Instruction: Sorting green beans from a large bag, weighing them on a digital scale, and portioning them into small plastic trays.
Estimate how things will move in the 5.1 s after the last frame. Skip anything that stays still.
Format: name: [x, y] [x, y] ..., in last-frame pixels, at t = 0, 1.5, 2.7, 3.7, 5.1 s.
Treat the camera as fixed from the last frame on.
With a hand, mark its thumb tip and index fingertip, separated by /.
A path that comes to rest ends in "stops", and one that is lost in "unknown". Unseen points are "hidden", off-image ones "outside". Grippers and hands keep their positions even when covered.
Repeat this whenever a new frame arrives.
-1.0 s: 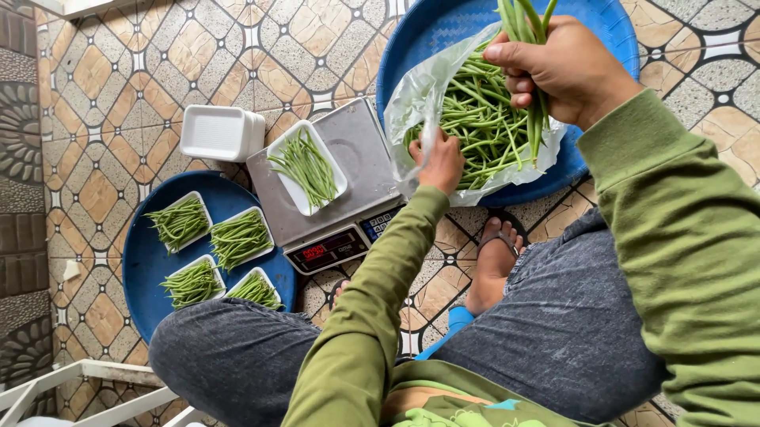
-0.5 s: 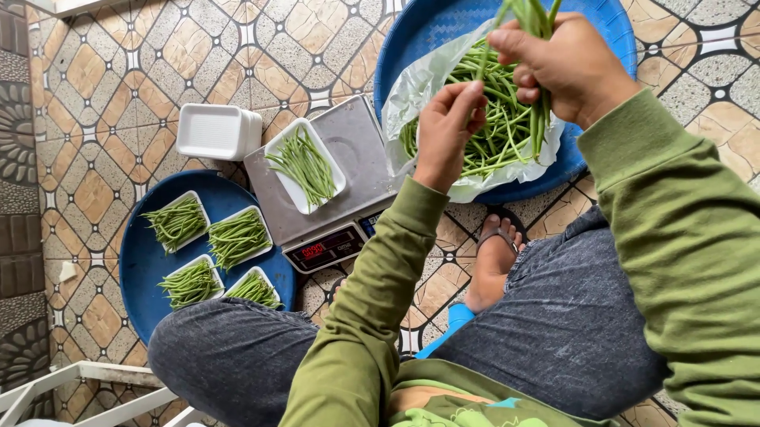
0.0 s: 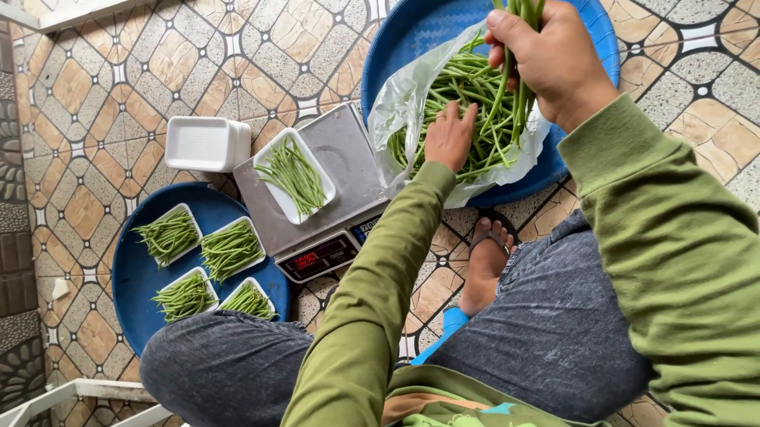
bunch of green beans: [520, 53] [517, 69] [517, 66] [516, 64] [495, 76]
long green bean: hidden [416, 137] [444, 136] hidden hidden
left hand: [459, 126]/[468, 114] [411, 65]/[430, 70] [415, 68]/[427, 41] [438, 62]/[483, 56] [456, 67]/[456, 51]
right hand: [492, 13]/[487, 35] [470, 60]/[469, 71] [479, 32]/[477, 50] [493, 10]/[504, 31] [466, 55]/[461, 63]

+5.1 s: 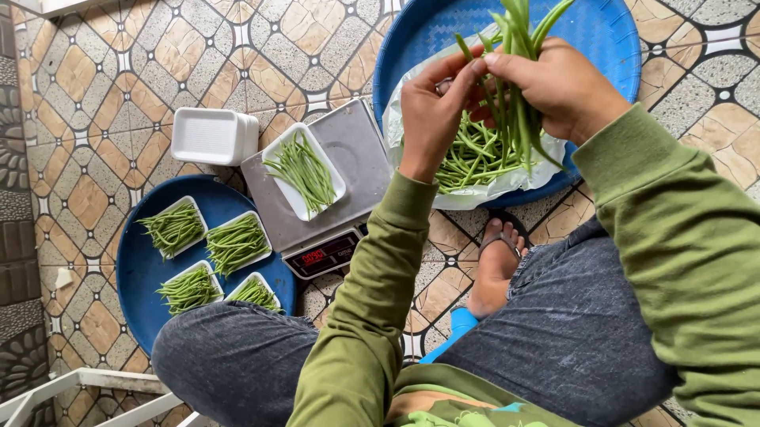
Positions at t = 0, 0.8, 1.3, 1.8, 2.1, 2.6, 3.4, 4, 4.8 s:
bunch of green beans: [518, 77] [544, 70] [535, 63] [537, 75] [535, 72] [550, 67] [547, 75] [562, 65] [553, 75]
left hand: [477, 67]/[477, 50] [476, 103]/[475, 90] [490, 147]/[482, 135] [480, 136]/[479, 137] [481, 106]/[493, 110] [467, 137]/[468, 132] [467, 150]/[463, 139] [465, 139]/[461, 152] [470, 128]/[473, 115]
right hand: [488, 55]/[482, 63] [514, 30]/[517, 46] [500, 35]/[508, 44] [493, 66]/[499, 76] [494, 51]/[507, 55] [510, 33]/[525, 42] [522, 35]/[522, 30] [526, 27]/[542, 37] [514, 51]/[520, 53]

